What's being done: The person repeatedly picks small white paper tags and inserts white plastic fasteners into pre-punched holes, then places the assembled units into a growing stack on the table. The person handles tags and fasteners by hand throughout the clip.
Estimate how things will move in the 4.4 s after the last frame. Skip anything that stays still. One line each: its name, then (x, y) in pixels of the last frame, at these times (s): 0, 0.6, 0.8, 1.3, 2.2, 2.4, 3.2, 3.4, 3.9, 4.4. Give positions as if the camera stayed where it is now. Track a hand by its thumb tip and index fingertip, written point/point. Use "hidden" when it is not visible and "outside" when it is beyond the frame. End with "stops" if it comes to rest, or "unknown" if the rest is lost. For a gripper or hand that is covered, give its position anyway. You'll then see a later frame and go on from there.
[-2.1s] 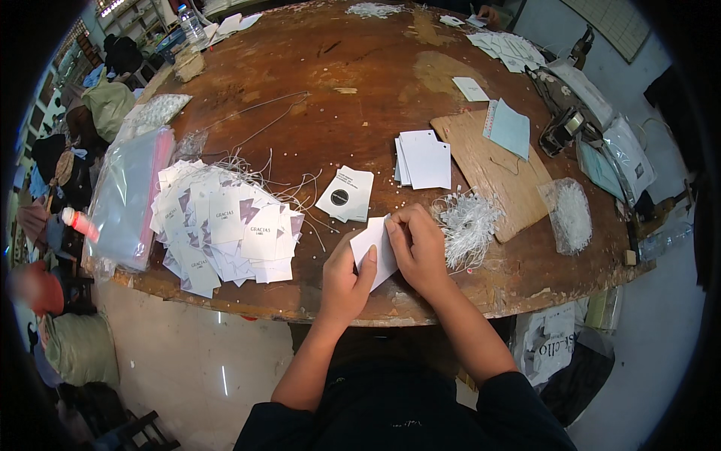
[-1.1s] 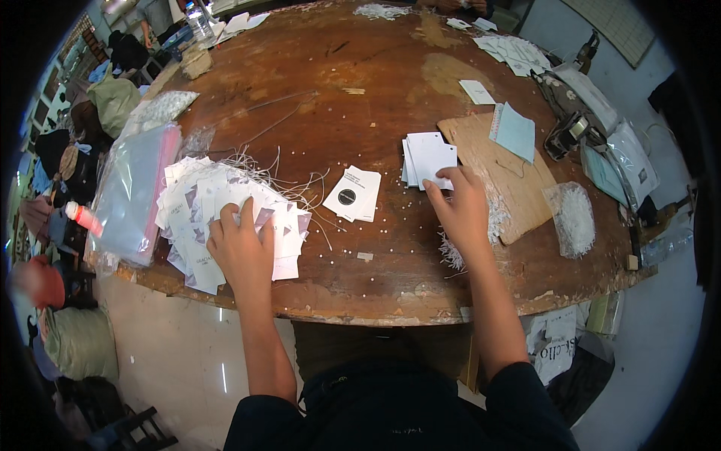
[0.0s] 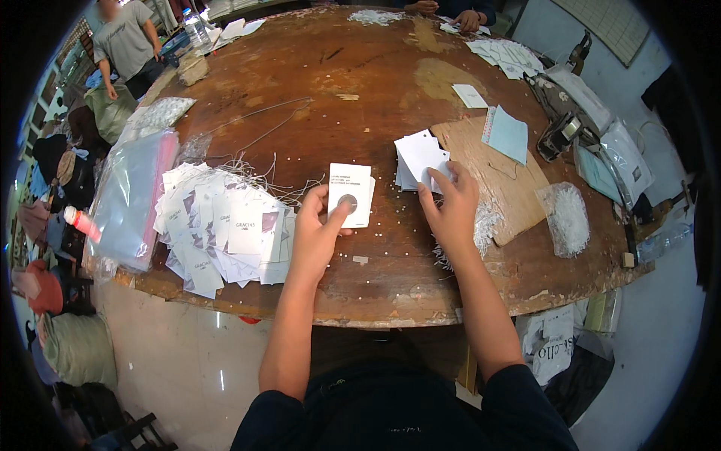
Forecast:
small tag with black circle: (349, 195) (347, 209) (344, 217) (350, 204) (342, 207) (344, 219) (350, 226) (350, 226) (372, 235) (409, 267)
large white tag with purple pattern: (422, 158) (385, 182) (353, 212) (352, 220) (344, 222) (347, 234) (352, 243) (352, 244) (364, 254) (390, 286)
white string fastener: hidden hidden hidden hidden hidden (456, 201) (482, 186) (489, 180) (429, 206) (408, 221)
left hand: (346, 204)/(341, 189) (338, 216)/(334, 196) (314, 209)/(335, 192) (343, 213)/(335, 193) (336, 216)/(325, 196) (338, 226)/(328, 205) (344, 237)/(337, 217) (344, 237)/(336, 217) (358, 247)/(352, 224) (386, 279)/(392, 256)
right hand: (421, 189)/(433, 173) (394, 225)/(405, 193) (369, 256)/(372, 219) (363, 261)/(366, 224) (412, 221)/(419, 201) (452, 203)/(457, 197) (485, 182)/(484, 198) (483, 179)/(479, 195) (439, 195)/(432, 207) (433, 181)/(419, 187)

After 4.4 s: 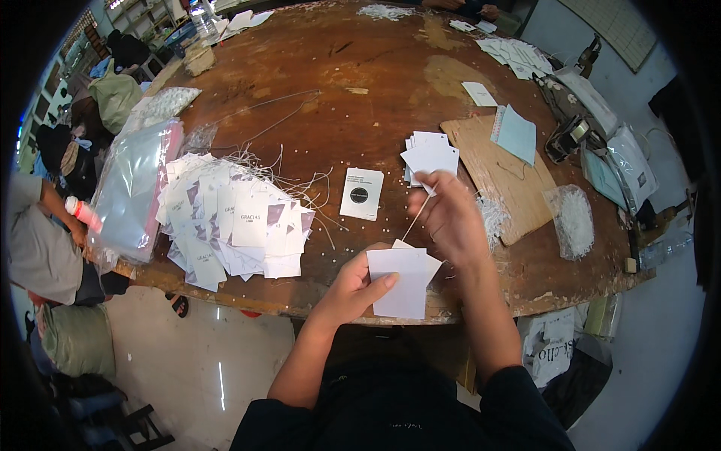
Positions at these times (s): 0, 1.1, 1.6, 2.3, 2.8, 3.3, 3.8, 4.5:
small tag with black circle: (417, 264) (365, 226) (270, 212) (254, 212) stops
large white tag with purple pattern: (398, 283) (355, 241) (270, 221) (277, 216) stops
white string fastener: (417, 218) (389, 220) hidden hidden hidden hidden hidden hidden
small tag with black circle: (362, 194) (362, 194) (362, 194) (367, 183) (346, 172) (348, 198) (350, 208) (356, 187)
large white tag with purple pattern: (430, 161) (430, 161) (430, 161) (428, 164) (429, 162) (416, 161) (362, 188) (353, 202)
left hand: (393, 275)/(399, 252) (363, 258)/(373, 234) (282, 225)/(277, 205) (374, 209)/(349, 194) (347, 187)/(328, 164) (341, 201)/(338, 188) (342, 203)/(347, 175) (345, 200)/(350, 182)
right hand: (444, 178)/(429, 184) (388, 225)/(389, 231) (430, 165)/(438, 170) (420, 190)/(437, 173) (421, 186)/(437, 167) (415, 185)/(424, 164) (367, 227)/(368, 193) (359, 242)/(361, 203)

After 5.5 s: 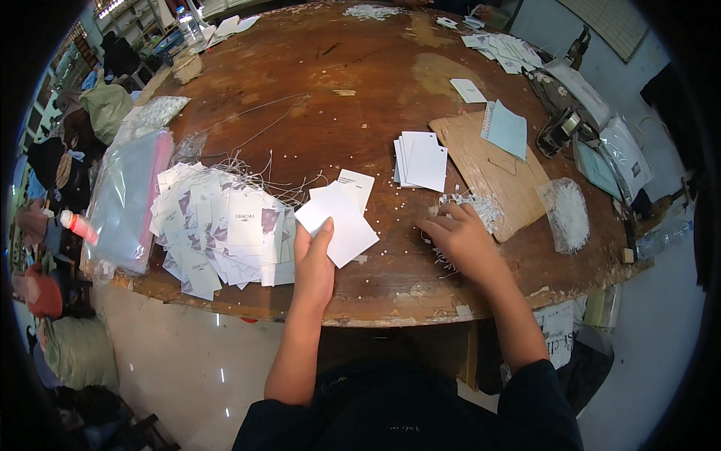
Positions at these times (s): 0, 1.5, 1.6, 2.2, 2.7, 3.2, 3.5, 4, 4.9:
small tag with black circle: (333, 206) (416, 255) (416, 254) (421, 269) (427, 270) (369, 247) (363, 232) (362, 224) (372, 227)
large white tag with purple pattern: (337, 229) (397, 277) (398, 276) (412, 288) (415, 287) (355, 268) (349, 247) (355, 246) (368, 241)
white string fastener: (434, 214) (410, 219) (410, 219) (418, 221) (427, 216) (389, 236) (419, 208) (377, 218) (386, 221)
left hand: (329, 220)/(328, 202) (389, 265)/(402, 248) (391, 265)/(403, 248) (405, 276)/(416, 257) (414, 280)/(425, 262) (347, 261)/(356, 241) (343, 241)/(346, 222) (352, 241)/(352, 225) (367, 259)/(373, 233)
right hand: (435, 233)/(426, 221) (417, 211)/(405, 207) (416, 210)/(406, 206) (421, 204)/(409, 199) (427, 200)/(413, 197) (403, 238)/(406, 236) (453, 188)/(456, 207) (380, 222)/(380, 216) (383, 221)/(380, 219)

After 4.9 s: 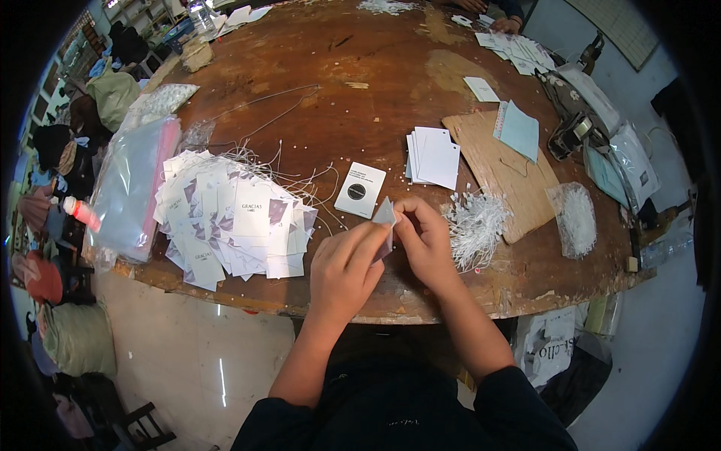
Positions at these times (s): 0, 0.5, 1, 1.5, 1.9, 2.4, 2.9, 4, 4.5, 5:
small tag with black circle: (382, 222) (313, 210) (255, 209) stops
large white tag with purple pattern: (377, 237) (312, 223) (277, 215) stops
white string fastener: (397, 216) (386, 184) hidden hidden hidden hidden hidden hidden hidden hidden
small tag with black circle: (359, 189) (359, 189) (364, 184) (357, 177) (343, 187) (363, 197) (381, 200) (378, 201) (364, 221) (413, 253)
large white tag with purple pattern: (438, 160) (438, 160) (439, 157) (439, 157) (448, 153) (365, 203) (363, 207) (361, 208) (350, 231) (392, 262)
white string fastener: hidden hidden hidden hidden hidden hidden hidden hidden (444, 228) (408, 228)
left hand: (375, 254)/(383, 229) (322, 244)/(330, 230) (376, 208)/(353, 186) (361, 196)/(339, 165) (328, 186)/(326, 168) (338, 196)/(344, 179) (355, 198)/(364, 190) (360, 203)/(362, 188) (350, 227)/(349, 209) (388, 260)/(395, 235)
right hand: (393, 216)/(390, 215) (437, 167)/(440, 186) (428, 181)/(455, 160) (435, 174)/(458, 162) (455, 163)/(464, 150) (381, 216)/(387, 194) (380, 220)/(387, 218) (386, 214)/(385, 208) (443, 230)/(447, 220) (413, 240)/(408, 233)

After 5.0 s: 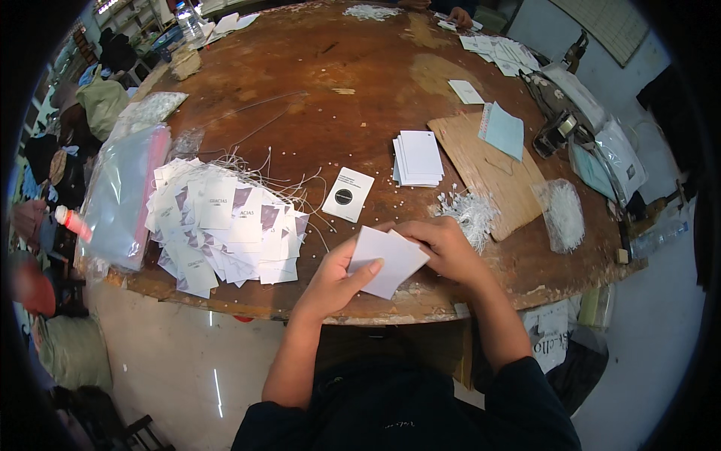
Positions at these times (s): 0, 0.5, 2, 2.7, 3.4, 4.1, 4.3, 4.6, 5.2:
small tag with black circle: (403, 254) (375, 232) (304, 208) (241, 205) stops
large white tag with purple pattern: (383, 263) (352, 241) (304, 222) (265, 213) stops
white string fastener: (397, 229) (419, 219) (380, 179) hidden hidden hidden hidden hidden hidden
small tag with black circle: (348, 194) (348, 194) (348, 194) (356, 188) (352, 187) (332, 182) (334, 191) (338, 195) (364, 205)
large white tag with purple pattern: (420, 156) (420, 156) (420, 156) (420, 155) (422, 151) (434, 140) (417, 148) (374, 191) (364, 209)
left hand: (379, 262)/(385, 236) (351, 239)/(354, 221) (307, 239)/(310, 220) (364, 204)/(334, 191) (361, 203)/(329, 171) (352, 189)/(327, 170) (333, 185)/(329, 177) (326, 192)/(337, 182) (356, 204)/(368, 206)
right hand: (403, 240)/(398, 235) (459, 183)/(459, 201) (420, 164)/(425, 177) (416, 167)/(443, 163) (426, 161)/(442, 164) (436, 150)/(441, 165) (424, 164)/(424, 180) (389, 201)/(392, 215) (374, 214)/(384, 221)

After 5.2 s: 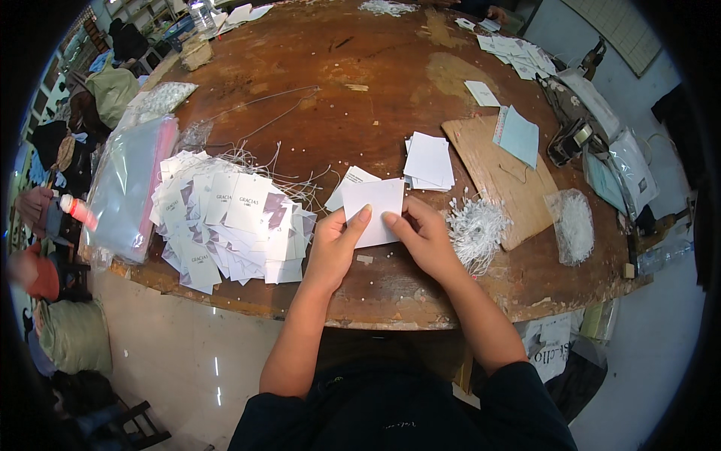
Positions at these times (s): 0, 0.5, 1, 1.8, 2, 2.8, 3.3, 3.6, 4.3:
small tag with black circle: (373, 209) (386, 201) (387, 202) (379, 208) (379, 208) (380, 209) (376, 209) (380, 212) (416, 229)
large white tag with purple pattern: (373, 212) (372, 209) (371, 209) (361, 214) (360, 214) (361, 215) (358, 215) (362, 217) (407, 234)
left hand: (364, 206)/(377, 208) (354, 202)/(377, 208) (350, 201)/(374, 203) (352, 201)/(362, 198) unknown
right hand: (383, 217)/(392, 224) (400, 204)/(397, 212) (394, 212)/(400, 214) (387, 221)/(393, 222) (385, 223)/(392, 223) (388, 221)/(393, 221) (454, 199)/(455, 193) (456, 196)/(457, 190) (418, 217)/(415, 208)

